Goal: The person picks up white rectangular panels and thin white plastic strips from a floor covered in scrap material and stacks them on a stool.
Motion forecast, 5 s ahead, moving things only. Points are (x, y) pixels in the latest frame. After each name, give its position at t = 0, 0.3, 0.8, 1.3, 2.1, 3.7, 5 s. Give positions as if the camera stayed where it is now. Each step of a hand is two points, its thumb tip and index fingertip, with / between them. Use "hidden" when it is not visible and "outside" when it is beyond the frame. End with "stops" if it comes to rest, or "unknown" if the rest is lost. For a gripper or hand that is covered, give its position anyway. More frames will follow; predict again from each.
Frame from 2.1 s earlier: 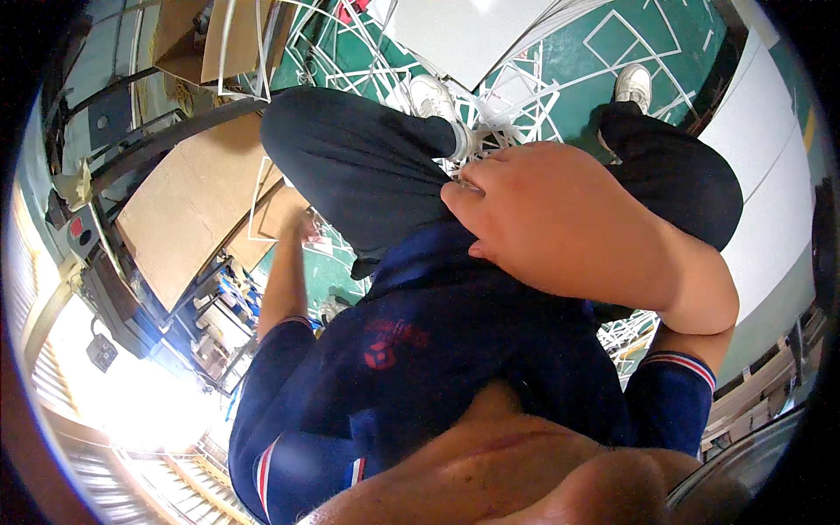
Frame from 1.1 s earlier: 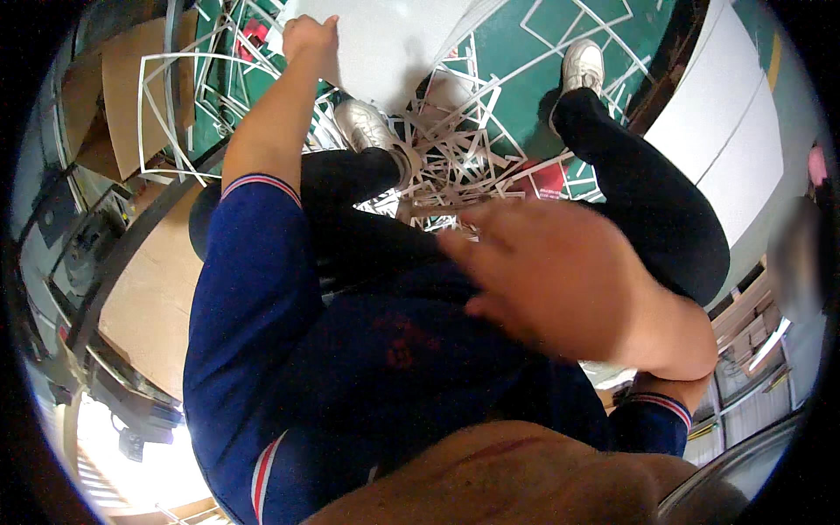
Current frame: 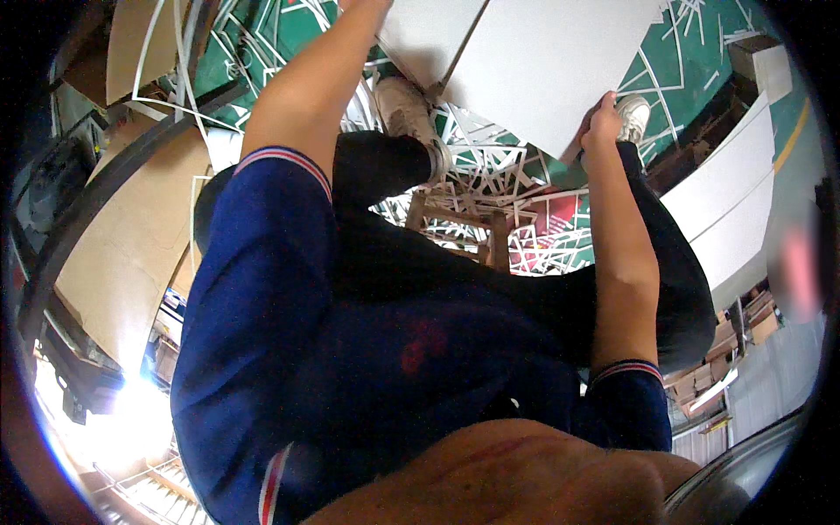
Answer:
stack of white rectangular panels: (532, 59) (528, 58) (505, 54) (481, 50) (553, 228) (687, 488) (703, 312)
left hand: outside outside outside (417, 10)/(395, 29) (433, 7)/(440, 23) (801, 343)/(811, 304) (629, 371)/(639, 362)
right hand: (608, 95)/(591, 105) (597, 102)/(581, 111) (576, 86)/(558, 90) (527, 76)/(534, 89) (637, 78)/(607, 59) (698, 353)/(707, 329) (649, 293)/(648, 295)

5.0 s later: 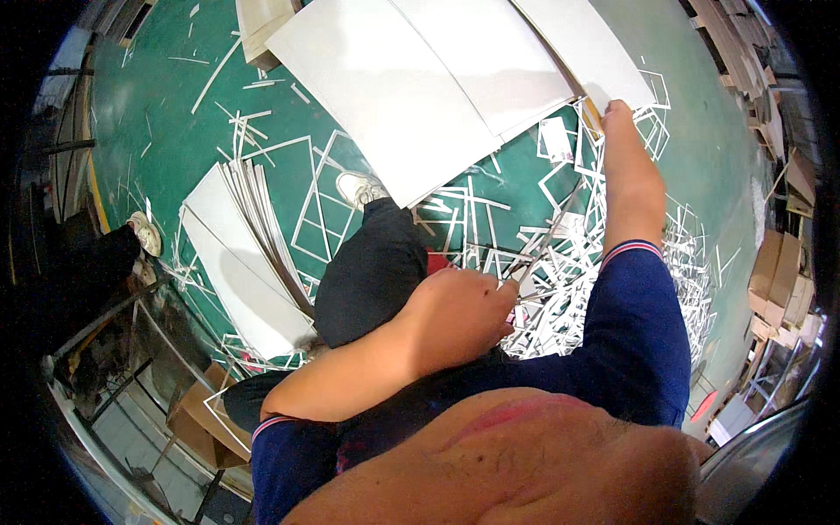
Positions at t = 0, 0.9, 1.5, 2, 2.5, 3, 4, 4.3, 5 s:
stack of white rectangular panels: (581, 47) (318, 339) stops
thin white trim strip: hidden hidden hidden (295, 279) (266, 437) hidden hidden hidden hidden
left hand: (504, 325)/(507, 297) (481, 273)/(464, 266) (255, 311)/(257, 312) (325, 307)/(323, 307) (297, 471)/(303, 475) (471, 460)/(478, 460) outside unknown
right hand: (609, 110)/(611, 111) (467, 149)/(462, 150) (196, 408)/(188, 397) (222, 385)/(222, 376) (238, 421)/(237, 410) (266, 391)/(265, 383) outside unknown

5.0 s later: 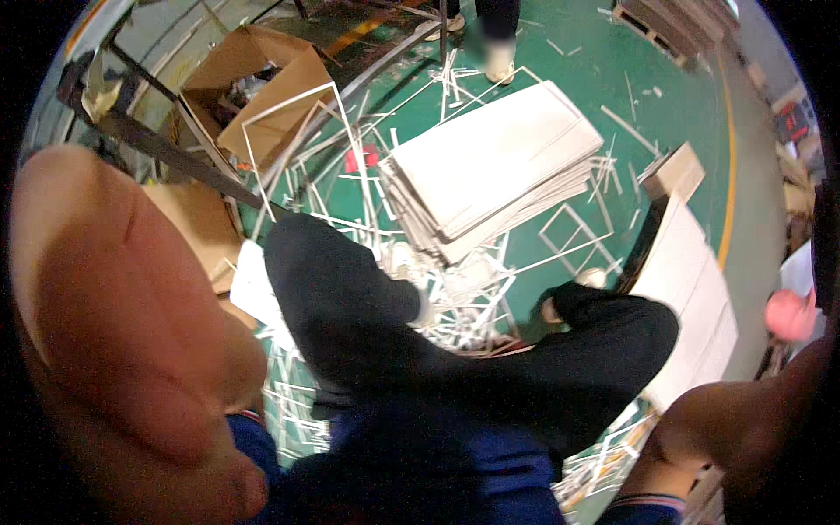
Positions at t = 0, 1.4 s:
left hand: (275, 395)/(336, 365) (405, 184)/(397, 190)
right hand: (649, 399)/(662, 350) (486, 233)/(483, 235)

